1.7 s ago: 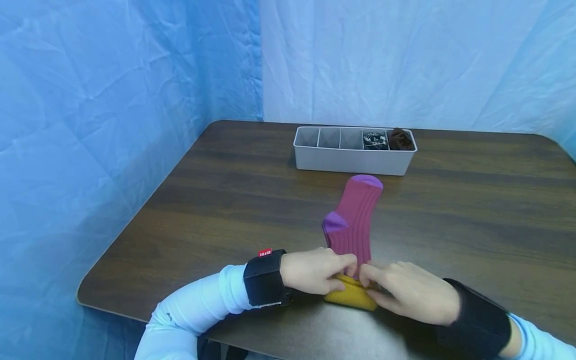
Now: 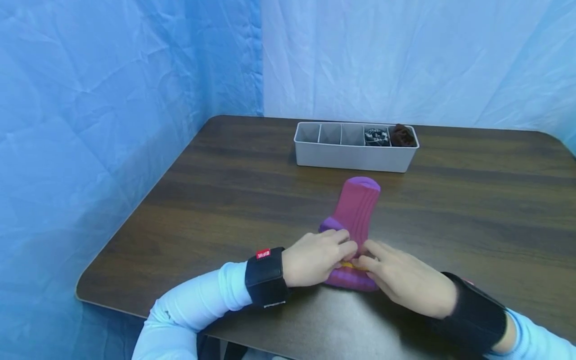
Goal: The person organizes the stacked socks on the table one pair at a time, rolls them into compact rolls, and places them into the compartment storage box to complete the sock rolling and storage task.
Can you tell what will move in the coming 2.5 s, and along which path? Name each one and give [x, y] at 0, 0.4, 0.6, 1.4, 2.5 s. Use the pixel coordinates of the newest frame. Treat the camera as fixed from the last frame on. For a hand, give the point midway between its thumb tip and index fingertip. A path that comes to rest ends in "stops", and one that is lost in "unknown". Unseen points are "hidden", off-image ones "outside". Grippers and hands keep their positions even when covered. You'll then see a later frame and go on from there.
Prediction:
right hand: [355, 269] [356, 280] [356, 282] [357, 279] [357, 274]

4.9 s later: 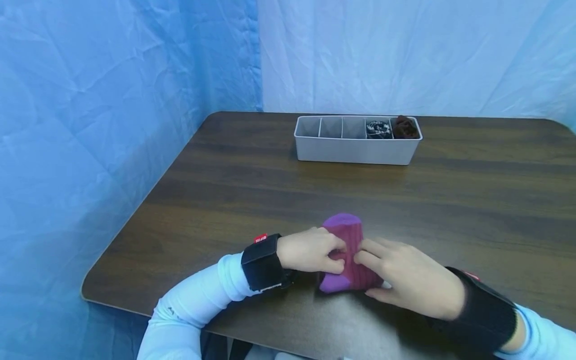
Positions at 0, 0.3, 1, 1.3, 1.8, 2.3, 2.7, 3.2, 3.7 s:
magenta and purple pair of socks: [349, 254] [351, 248] [350, 241] [345, 237] [354, 229] [352, 220] [348, 212] [352, 206] hidden
left hand: [335, 262] [346, 257] [342, 244] [337, 230] [343, 233] [342, 220] [340, 211] [336, 205] unknown
right hand: [357, 277] [356, 266] [355, 250] [353, 241] [350, 222] [348, 217] [349, 213] [346, 208] unknown

